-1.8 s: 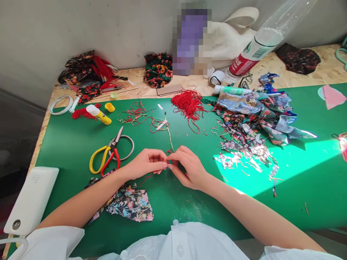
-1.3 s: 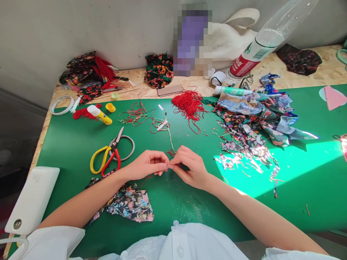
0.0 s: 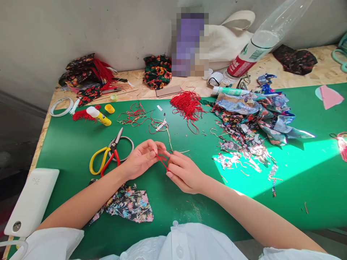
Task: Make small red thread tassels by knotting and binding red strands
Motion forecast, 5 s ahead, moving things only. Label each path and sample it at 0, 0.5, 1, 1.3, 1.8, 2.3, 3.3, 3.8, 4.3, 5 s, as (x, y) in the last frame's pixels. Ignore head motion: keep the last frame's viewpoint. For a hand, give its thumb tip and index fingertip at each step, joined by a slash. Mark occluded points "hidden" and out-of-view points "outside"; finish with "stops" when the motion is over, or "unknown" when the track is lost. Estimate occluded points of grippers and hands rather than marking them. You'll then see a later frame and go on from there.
small bundle of red threads: (163, 163) (158, 167) (160, 172) (161, 174) (162, 174) (163, 174) (164, 175) stops
red thread strand: (169, 153) (169, 153) (169, 153) (170, 154) (169, 154) (173, 155) (170, 158) (168, 162) hidden hidden
left hand: (156, 152)/(154, 154) (153, 142)/(150, 144) (162, 155)/(158, 155) (162, 156)/(158, 156) (165, 160)/(161, 160) (168, 162)/(167, 163) (167, 161)/(165, 163) stops
right hand: (167, 172)/(173, 178) (165, 175)/(173, 180) (162, 187)/(173, 182) (175, 155)/(173, 156) (172, 154)/(173, 156) (177, 155)/(175, 157) (172, 158)/(170, 159) (170, 161)/(170, 162) (170, 163)/(170, 166) (170, 163)/(170, 166)

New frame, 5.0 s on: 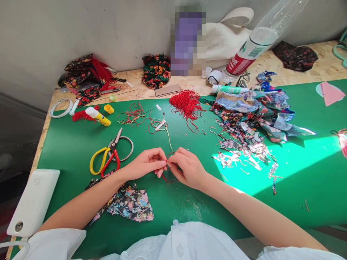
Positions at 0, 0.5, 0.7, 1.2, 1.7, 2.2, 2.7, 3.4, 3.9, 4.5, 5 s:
small bundle of red threads: (165, 173) (165, 173) (165, 173) (164, 174) (165, 173) (165, 175) (152, 174) (155, 174) (155, 173) (155, 172) (155, 170)
red thread strand: hidden hidden hidden hidden hidden (189, 123) (190, 127) (192, 131) (171, 159) (172, 157) (170, 157)
left hand: (168, 162)/(164, 164) (168, 162)/(165, 164) (168, 163)/(165, 164) (169, 162)/(166, 165) (169, 163)/(166, 166) (163, 167)/(162, 170) (153, 167)/(149, 167) (163, 160)/(160, 162) (166, 160)/(168, 161) (166, 158)/(165, 160) (166, 159)/(164, 160)
right hand: (170, 162)/(169, 165) (171, 162)/(169, 164) (171, 162)/(166, 160) (172, 162)/(170, 165) (170, 163)/(169, 164) (187, 135)/(187, 131) (191, 133)/(194, 130) (187, 140)/(187, 142) (173, 161)/(172, 166) (171, 162)/(172, 169) (169, 163)/(172, 172)

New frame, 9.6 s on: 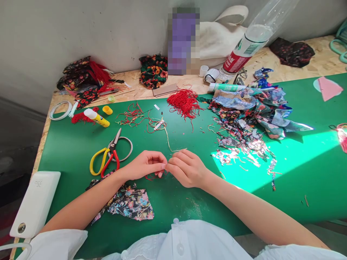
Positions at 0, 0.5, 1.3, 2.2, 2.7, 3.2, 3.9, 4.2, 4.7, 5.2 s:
red thread strand: (191, 124) (191, 124) (177, 138) (169, 155) (169, 158) (168, 157) (169, 159) (169, 157) stops
left hand: (167, 165)/(164, 168) (168, 164)/(166, 167) (167, 163)/(165, 166) (163, 160)/(162, 163) (164, 160)/(163, 162) (165, 162)/(163, 165) (165, 159)/(164, 161) stops
right hand: (168, 165)/(169, 169) (179, 136)/(183, 127) (179, 142)/(176, 139) (172, 154)/(173, 159) (171, 157)/(170, 160) (171, 159)/(169, 162) (173, 156)/(171, 160) (175, 154)/(172, 156) (174, 152)/(174, 152) (174, 152)/(175, 151)

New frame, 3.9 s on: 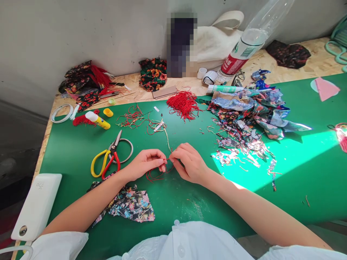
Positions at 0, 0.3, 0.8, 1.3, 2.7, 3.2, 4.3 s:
right hand: (173, 158)/(171, 161) (175, 155)/(172, 157) (174, 153)/(174, 153) (174, 153)/(175, 152) (169, 162)/(176, 170) (169, 160)/(174, 167) (165, 165)/(163, 161)

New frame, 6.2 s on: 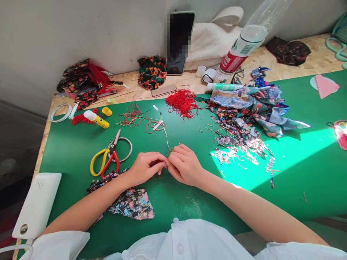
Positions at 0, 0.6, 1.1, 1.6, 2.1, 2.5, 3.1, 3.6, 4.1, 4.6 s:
small bundle of red threads: (165, 166) (165, 164) (166, 165) (166, 164) (164, 166) (163, 167) (164, 166) (164, 166) (164, 166) (161, 155)
red thread strand: hidden hidden hidden hidden hidden hidden (181, 123) (179, 130) (177, 133) (173, 140)
left hand: (166, 163)/(167, 166) (163, 165)/(168, 166) (165, 163)/(166, 165) (165, 162)/(167, 164) (164, 162)/(162, 167) (164, 161)/(162, 165) (164, 161)/(162, 166) (164, 161)/(162, 166) (164, 161)/(162, 166) (160, 152)/(162, 155)
right hand: (167, 160)/(173, 168) (168, 159)/(173, 169) (167, 161)/(171, 168) (169, 161)/(169, 166) (166, 163)/(168, 164) (178, 134)/(179, 124) (174, 142)/(177, 132) (174, 146)/(174, 146) (175, 144)/(177, 147) (165, 160)/(168, 162)

